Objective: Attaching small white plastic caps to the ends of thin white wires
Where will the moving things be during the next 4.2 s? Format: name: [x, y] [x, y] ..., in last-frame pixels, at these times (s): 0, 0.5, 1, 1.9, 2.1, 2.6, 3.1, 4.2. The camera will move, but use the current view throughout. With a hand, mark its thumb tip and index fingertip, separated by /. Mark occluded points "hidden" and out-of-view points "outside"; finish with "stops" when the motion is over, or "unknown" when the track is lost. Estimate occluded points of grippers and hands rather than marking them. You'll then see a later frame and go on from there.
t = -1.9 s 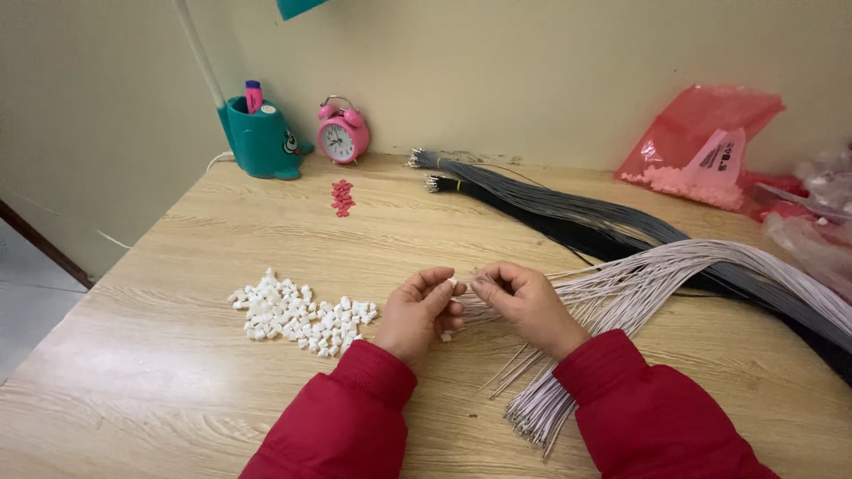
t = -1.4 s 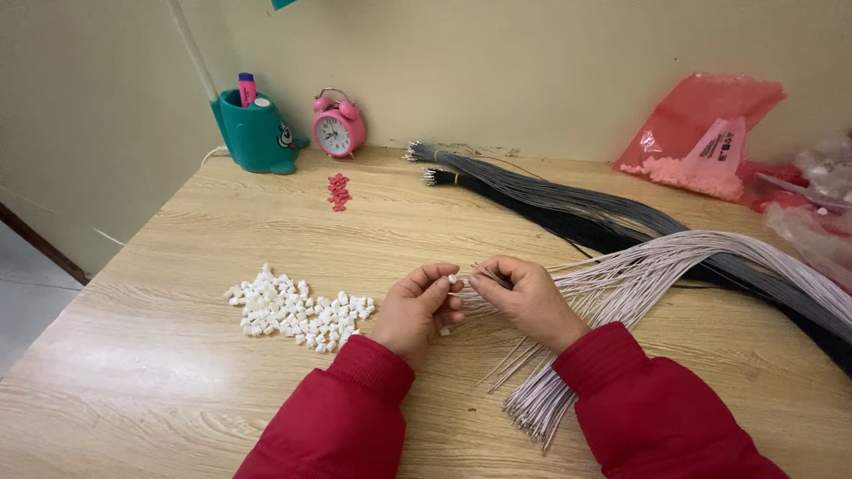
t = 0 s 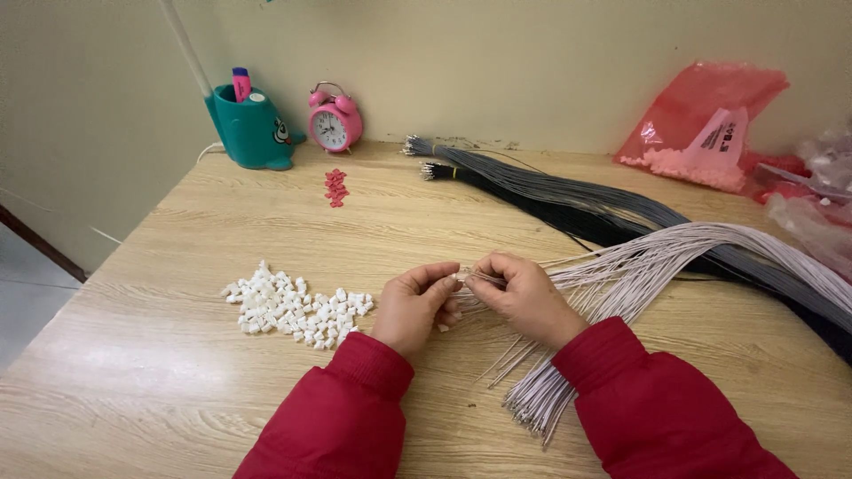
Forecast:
left hand: [453, 282]/[456, 271] [451, 282]/[456, 267] [453, 282]/[457, 270] [453, 280]/[456, 269] [453, 281]/[456, 270] [454, 283]/[458, 271] [460, 285]/[463, 273] [369, 298]/[366, 294]
right hand: [471, 284]/[471, 284] [467, 285]/[467, 283] [473, 285]/[471, 282] [470, 280]/[471, 277] [469, 282]/[470, 279] [471, 283]/[470, 280] [472, 286]/[469, 284] [478, 263]/[474, 271]

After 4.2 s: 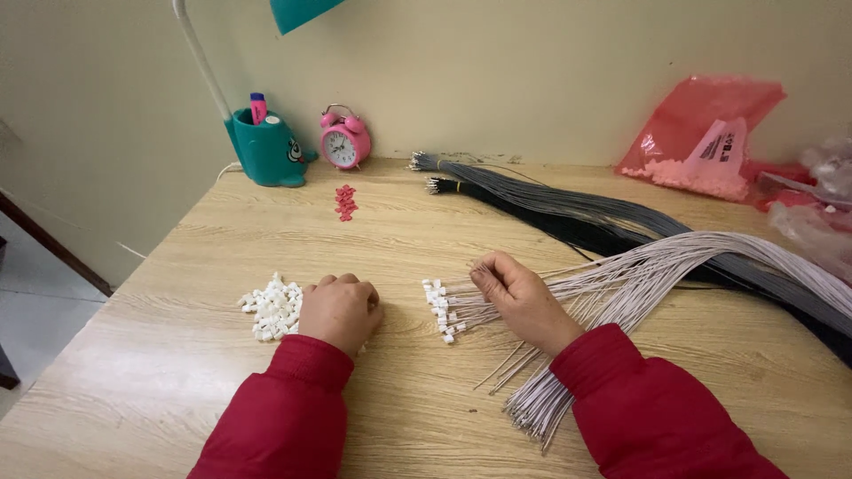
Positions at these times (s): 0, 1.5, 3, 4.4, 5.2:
left hand: [374, 306]/[372, 302] [446, 277]/[453, 283] [447, 277]/[456, 283] [457, 281]/[460, 287] [374, 305]/[365, 299]
right hand: [475, 271]/[473, 279] [469, 287]/[466, 288] [469, 291]/[468, 291] [469, 301]/[468, 294] [475, 269]/[467, 276]

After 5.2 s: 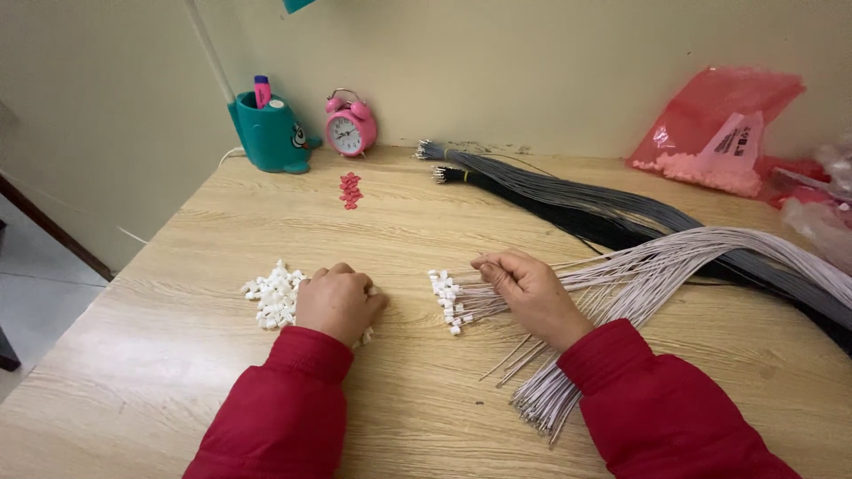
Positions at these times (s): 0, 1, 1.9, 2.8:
left hand: [379, 296]/[369, 289] [427, 277]/[443, 267] [466, 274]/[466, 275] [456, 280]/[459, 268]
right hand: [484, 261]/[475, 268] [475, 276]/[471, 277] [481, 262]/[475, 264] [482, 285]/[480, 278]

